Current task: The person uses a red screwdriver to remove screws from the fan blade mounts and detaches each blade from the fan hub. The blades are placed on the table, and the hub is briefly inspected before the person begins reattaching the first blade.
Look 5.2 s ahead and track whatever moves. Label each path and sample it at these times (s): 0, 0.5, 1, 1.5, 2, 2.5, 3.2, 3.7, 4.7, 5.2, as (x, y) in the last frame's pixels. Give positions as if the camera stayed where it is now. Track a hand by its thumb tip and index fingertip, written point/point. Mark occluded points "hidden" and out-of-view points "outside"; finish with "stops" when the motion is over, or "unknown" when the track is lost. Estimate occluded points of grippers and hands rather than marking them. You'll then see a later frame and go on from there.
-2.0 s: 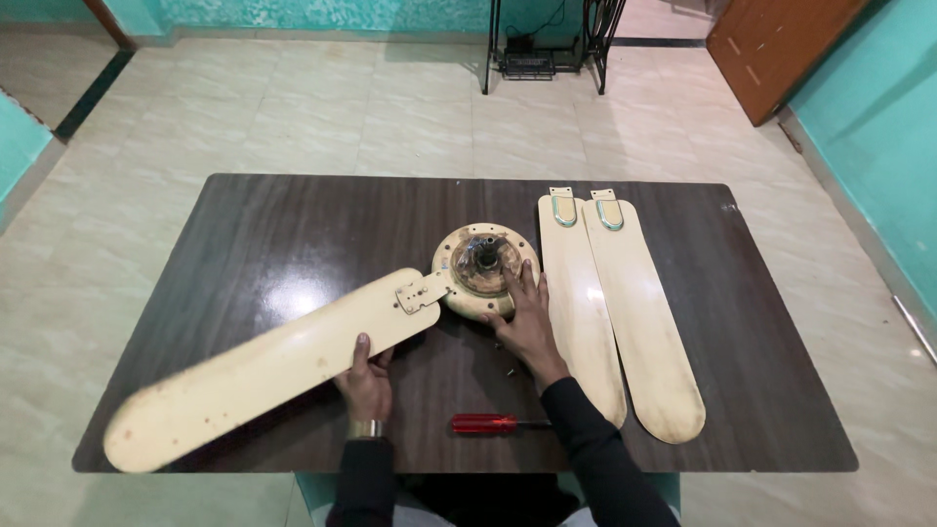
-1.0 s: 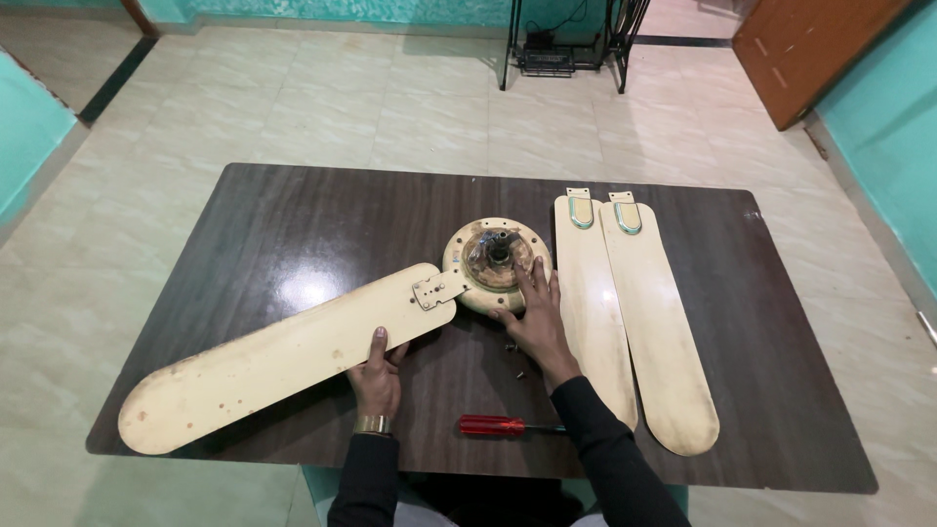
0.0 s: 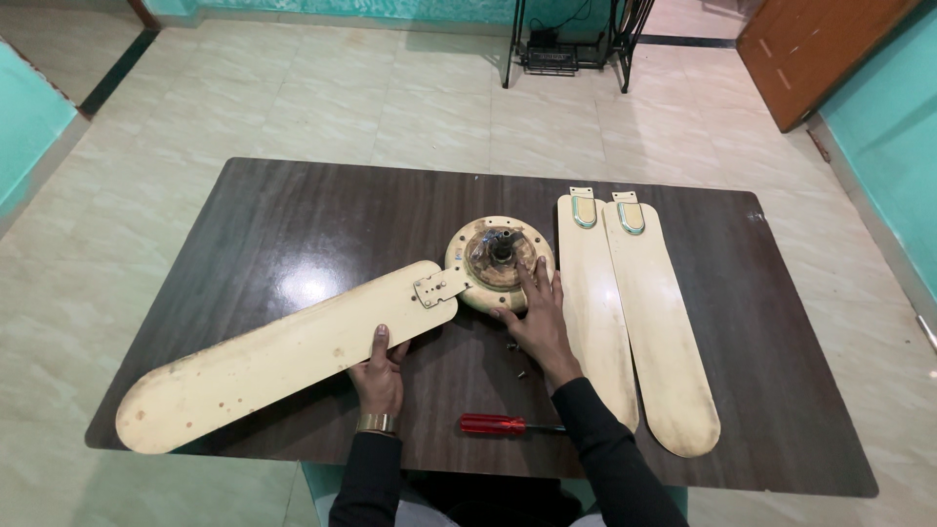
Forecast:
small dark screw: hidden hidden hidden hidden hidden (526, 329) (526, 329) (466, 280) stops
right hand: (493, 311)/(520, 259) (492, 313)/(520, 259) (491, 313)/(520, 260) (492, 313)/(520, 260) (492, 314)/(520, 261) (541, 309)/(547, 293) (536, 332)/(538, 325) (468, 282)/(467, 277) (461, 285)/(472, 278) (462, 290)/(469, 272)

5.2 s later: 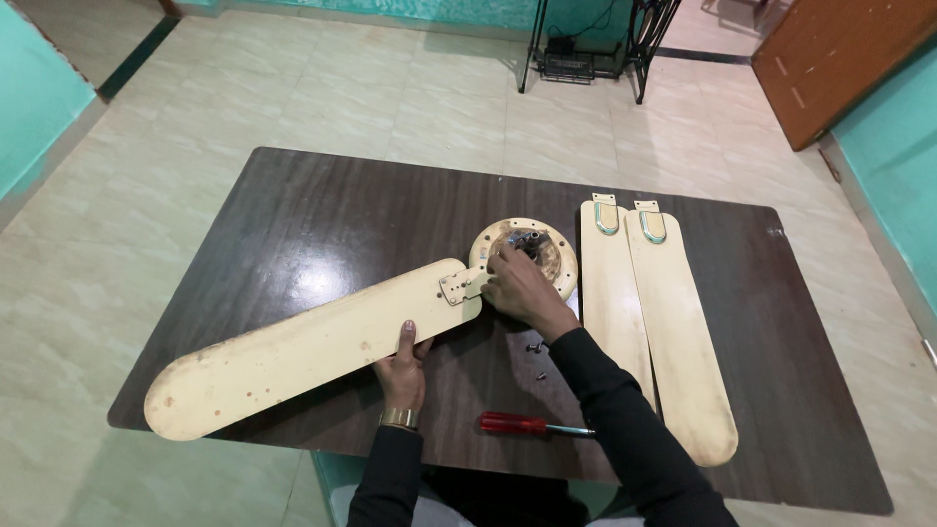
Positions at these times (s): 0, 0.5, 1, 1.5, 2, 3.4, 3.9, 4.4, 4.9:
red-handled screwdriver: (524, 425) (524, 425) (524, 425) (524, 425) (524, 425) (524, 425) (533, 328) (515, 245) (510, 244)
right hand: (485, 290)/(493, 272) (489, 285)/(496, 278) (484, 285)/(492, 271) (485, 286)/(495, 280) (479, 288)/(497, 279) (483, 394)/(492, 367) (539, 345)/(538, 312) (517, 245)/(530, 213) (510, 246)/(520, 214)

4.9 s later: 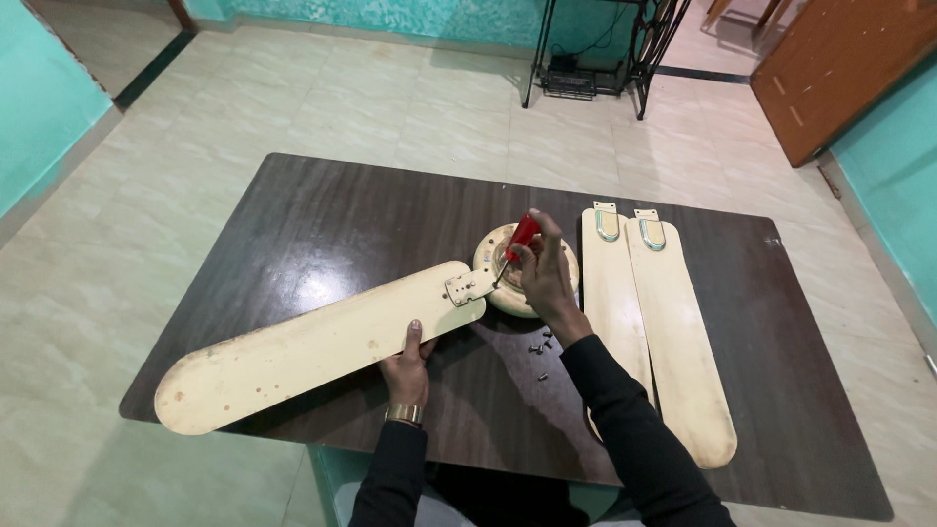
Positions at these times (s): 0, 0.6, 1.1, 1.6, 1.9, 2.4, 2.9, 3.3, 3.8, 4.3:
right hand: (519, 246)/(529, 216) (496, 246)/(518, 216) (498, 242)/(515, 213) (497, 245)/(512, 218) (499, 248)/(514, 219) (495, 245)/(510, 215) (499, 250)/(515, 226) (505, 250)/(515, 223) stops

